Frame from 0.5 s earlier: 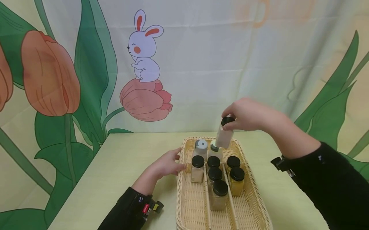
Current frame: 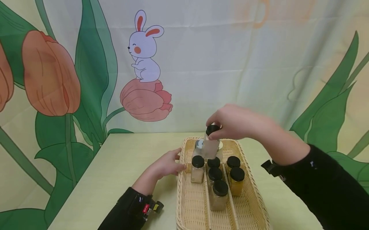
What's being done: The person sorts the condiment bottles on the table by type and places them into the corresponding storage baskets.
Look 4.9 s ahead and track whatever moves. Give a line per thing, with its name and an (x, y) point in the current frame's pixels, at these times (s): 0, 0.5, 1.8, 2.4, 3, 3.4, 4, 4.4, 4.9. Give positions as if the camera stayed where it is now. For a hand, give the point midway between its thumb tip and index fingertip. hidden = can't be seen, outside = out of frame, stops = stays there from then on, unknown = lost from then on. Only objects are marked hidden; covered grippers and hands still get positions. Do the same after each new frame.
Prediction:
black-lidded glass jar of pale seasoning: (211, 142) (204, 150) (198, 165) (197, 174) (197, 178) (197, 181) stops
right hand: (209, 136) (202, 143) (194, 156) (195, 168) (194, 172) (196, 174) stops

